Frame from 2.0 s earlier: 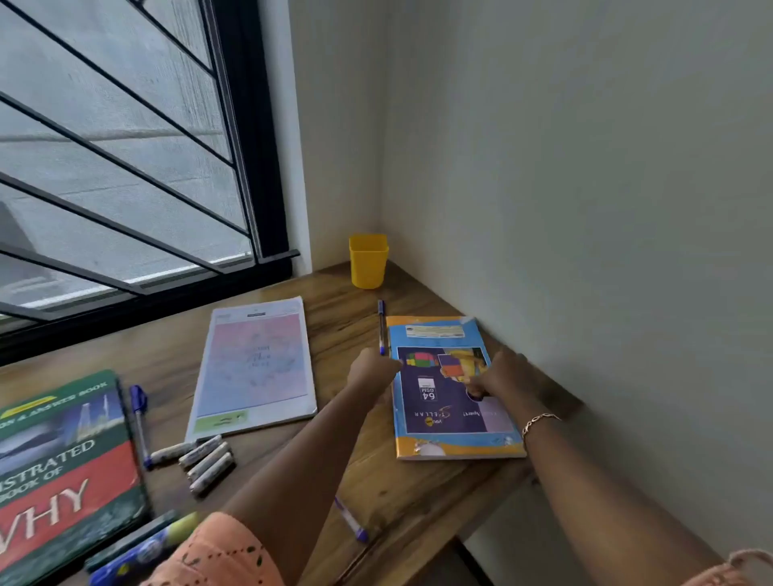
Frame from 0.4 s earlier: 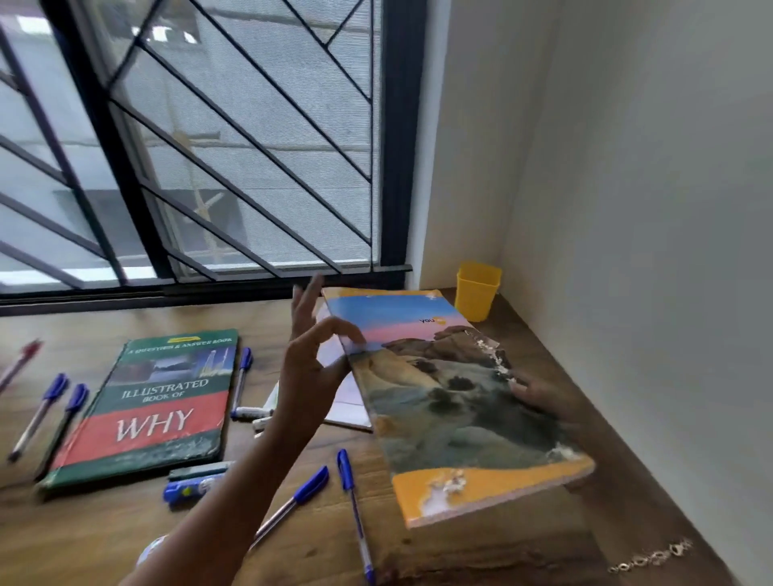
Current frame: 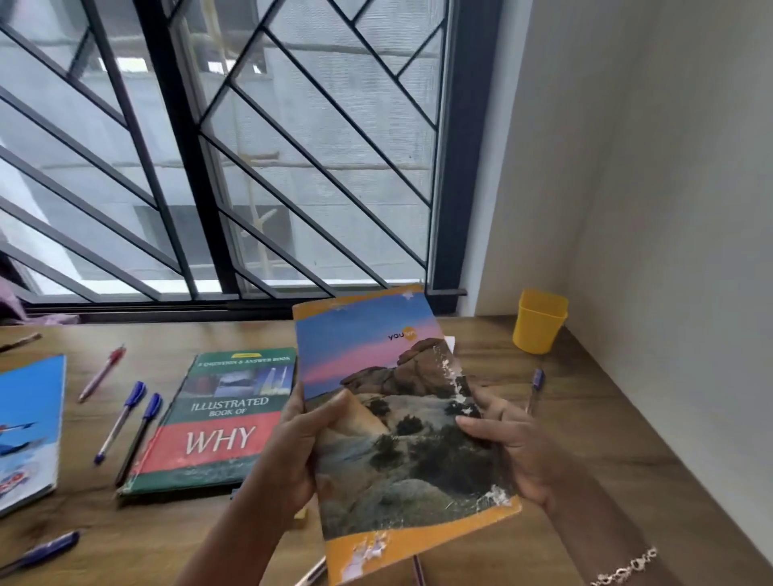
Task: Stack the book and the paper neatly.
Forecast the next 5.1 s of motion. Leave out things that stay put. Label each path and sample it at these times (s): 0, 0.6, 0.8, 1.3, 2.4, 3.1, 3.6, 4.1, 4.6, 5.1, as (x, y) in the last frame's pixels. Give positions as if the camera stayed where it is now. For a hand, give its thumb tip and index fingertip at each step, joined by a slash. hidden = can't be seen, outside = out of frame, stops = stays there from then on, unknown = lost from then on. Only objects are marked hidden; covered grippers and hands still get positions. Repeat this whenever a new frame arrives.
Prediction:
orange-edged notebook with landscape cover: (393, 429) (261, 407) (240, 405) (276, 411) (205, 549) outside outside outside outside outside
white and pastel notebook: (449, 344) (403, 387) (398, 387) (403, 310) (348, 423) (161, 442) (22, 455) (60, 440) (81, 405) (33, 398)
green and red Illustrated Book of Why: (220, 419) (220, 419) (220, 419) (220, 419) (220, 419) (220, 419) (205, 410) (223, 409) (190, 389) (91, 285)
left hand: (345, 393)/(347, 373) (225, 378)/(225, 370) (206, 377)/(203, 371) (239, 383)/(248, 379) (287, 409)/(308, 393) unknown
right hand: (452, 421)/(435, 398) (398, 403)/(448, 388) (402, 402)/(445, 388) (434, 305)/(436, 299) (402, 344)/(393, 343) (274, 384)/(278, 389) (259, 391)/(301, 385) (241, 394)/(306, 380) (235, 377)/(246, 378) (178, 225)/(192, 214)

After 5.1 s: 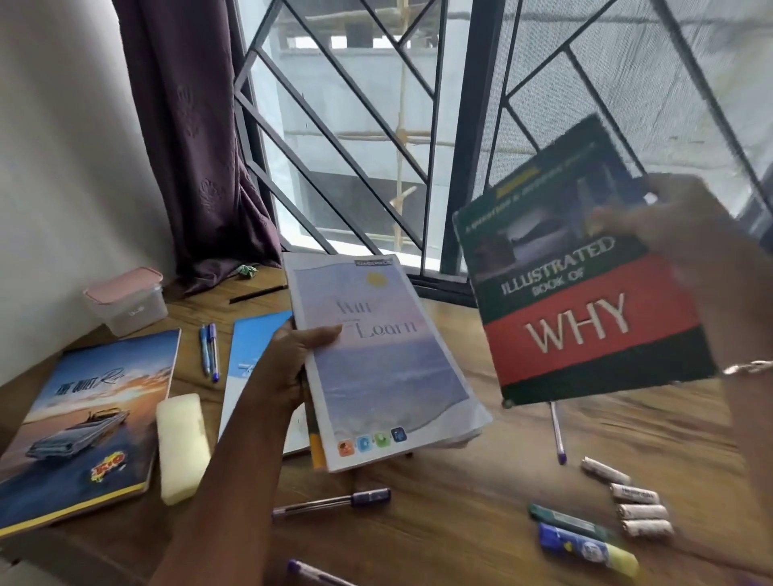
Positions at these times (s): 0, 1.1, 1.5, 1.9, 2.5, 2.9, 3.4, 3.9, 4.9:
orange-edged notebook with landscape cover: (316, 447) hidden hidden hidden outside hidden hidden hidden hidden
white and pastel notebook: (377, 356) outside outside outside outside hidden hidden hidden hidden
green and red Illustrated Book of Why: (574, 278) (700, 466) outside outside outside outside stops
blue Alpine skiing notebook: (250, 362) (250, 362) (250, 362) (250, 362) (250, 362) (250, 362) (250, 362) (250, 362) (306, 378)
left hand: (345, 333)/(346, 318) (557, 361)/(609, 388) outside outside outside outside (745, 571)/(697, 473) (419, 433)/(385, 377) (253, 364)/(246, 364)
right hand: (586, 213)/(596, 201) (682, 366)/(680, 378) outside outside outside outside (764, 511)/outside (455, 432)/(480, 387) (327, 373)/(333, 377)

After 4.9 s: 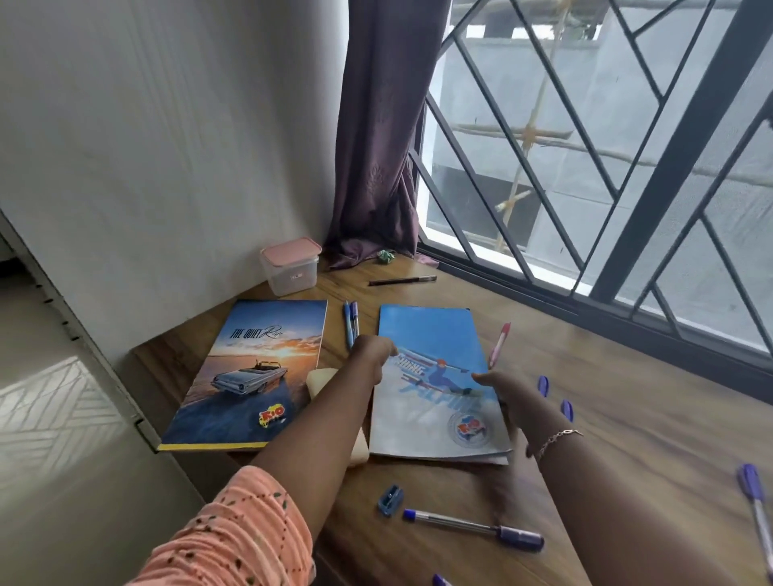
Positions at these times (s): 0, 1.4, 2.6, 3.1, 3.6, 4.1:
blue Alpine skiing notebook: (435, 378) (284, 371) (522, 312) (730, 507) (708, 475) outside
notebook with car cover: (254, 375) (254, 375) (422, 474) outside outside hidden
pale yellow pencil case: (336, 411) (335, 438) (335, 419) stops
left hand: (396, 354)/(390, 352) (230, 349)/(223, 347) (429, 342)/(429, 278) (706, 568)/(669, 473) (646, 503)/(637, 443) outside
right hand: (469, 383)/(474, 389) (292, 362)/(319, 354) (538, 371)/(570, 345) outside outside outside

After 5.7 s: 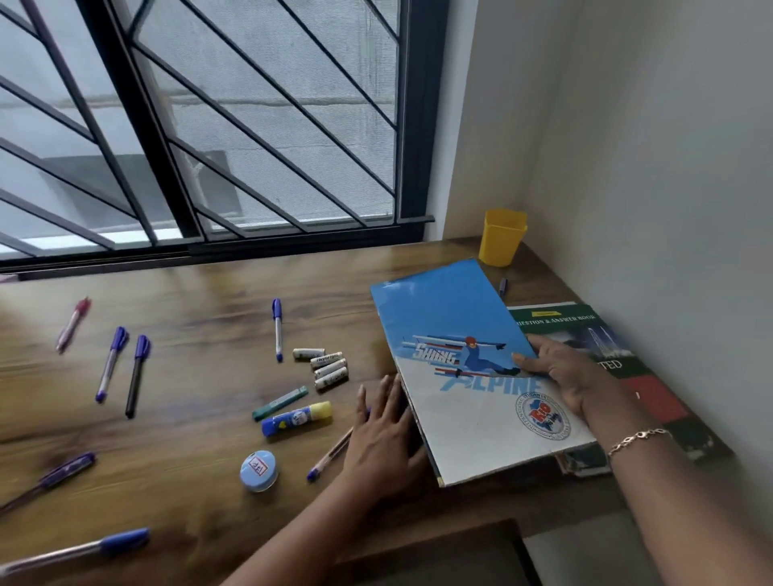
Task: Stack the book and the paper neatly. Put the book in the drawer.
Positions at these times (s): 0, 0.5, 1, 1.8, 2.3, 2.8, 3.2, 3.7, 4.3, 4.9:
blue Alpine skiing notebook: (471, 366) (463, 375) (457, 371) (436, 419) (432, 419) stops
wooden desk drawer: hidden hidden hidden (487, 548) (487, 548) (487, 548) (487, 548) (487, 548) (451, 527) (449, 547)
blue-capped ballpoint pen: (332, 454) (346, 379) (356, 360) (374, 328) stops
left hand: (430, 441)/(420, 385) (389, 356)/(388, 334) (379, 316)/(369, 300) (370, 392)/(362, 384) (396, 406)/(366, 383) (463, 428)/(428, 378) (512, 472)/(474, 415) (499, 576)/(511, 569) outside/(372, 543) outside/(377, 576)
right hand: (507, 361)/(496, 344) (496, 365)/(484, 350) (493, 364)/(482, 347) (466, 407)/(471, 393) (465, 403)/(479, 378) (470, 416)/(472, 367) (511, 450)/(509, 401) (544, 541)/(545, 544) (524, 525)/(484, 519) (540, 551)/(493, 537)

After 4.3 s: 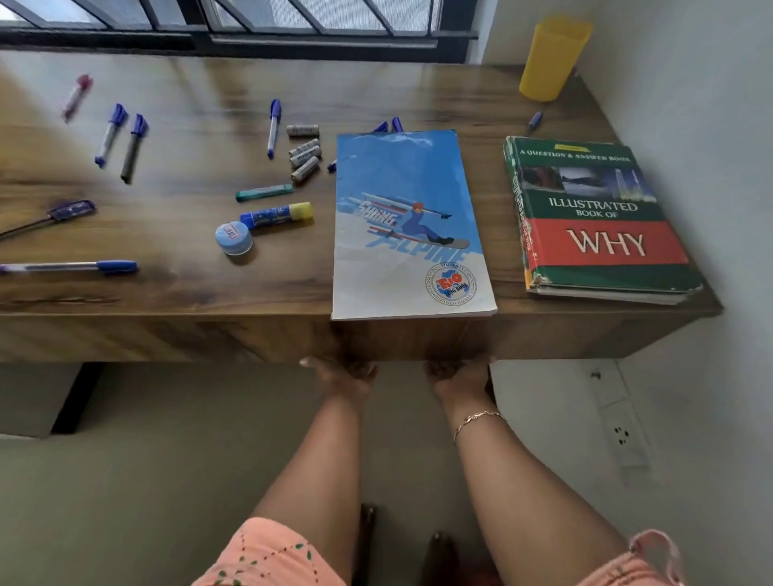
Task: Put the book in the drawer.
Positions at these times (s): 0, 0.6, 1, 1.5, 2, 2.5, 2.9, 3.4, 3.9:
blue Alpine skiing notebook: (408, 224) (408, 224) (408, 224) (408, 224) (408, 224) (410, 224) (412, 228) (416, 218) (391, 402)
wooden desk drawer: (417, 340) (409, 352) (411, 391) (409, 409) (408, 430) stops
left hand: (302, 357)/(346, 341) (300, 378)/(345, 362) (291, 446)/(342, 412) unknown
right hand: (483, 346)/(448, 339) (490, 366)/(453, 354) (489, 426)/(483, 415) unknown

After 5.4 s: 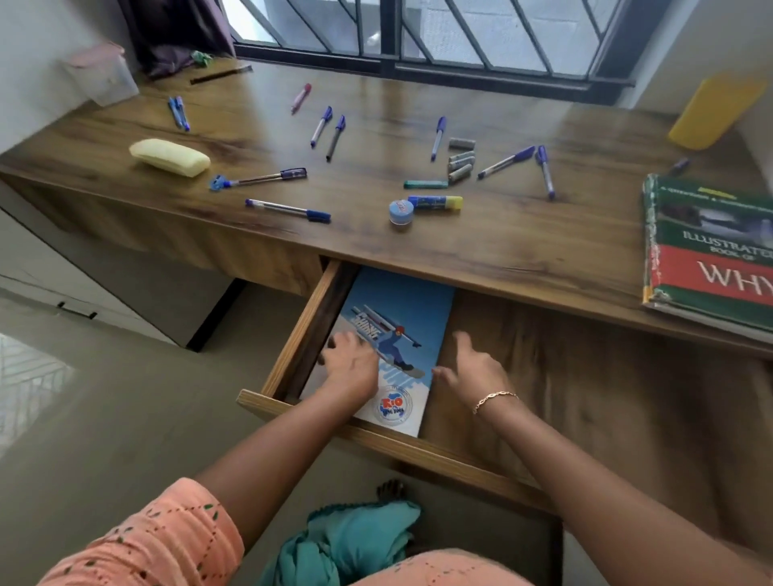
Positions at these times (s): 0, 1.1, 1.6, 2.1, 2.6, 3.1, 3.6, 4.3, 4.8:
green and red Illustrated Book of Why: (713, 254) (727, 257) (747, 262) (765, 291) (645, 372) (557, 437) (531, 398) (509, 385) (507, 385)
blue Alpine skiing notebook: (384, 347) (377, 323) stops
left hand: (372, 375)/(360, 341) (685, 275)/(671, 273) (695, 273)/(694, 266) (699, 309)/(690, 302) (560, 393)/(556, 395) (477, 456)/(472, 453) (470, 416)/(464, 416) (461, 395)/(450, 382) (493, 448)/(484, 402)
right hand: (438, 362)/(456, 335) outside outside outside (739, 420)/(703, 429) (629, 478)/(617, 484) (576, 427)/(577, 441) (532, 428)/(568, 414) (510, 458)/(513, 425)

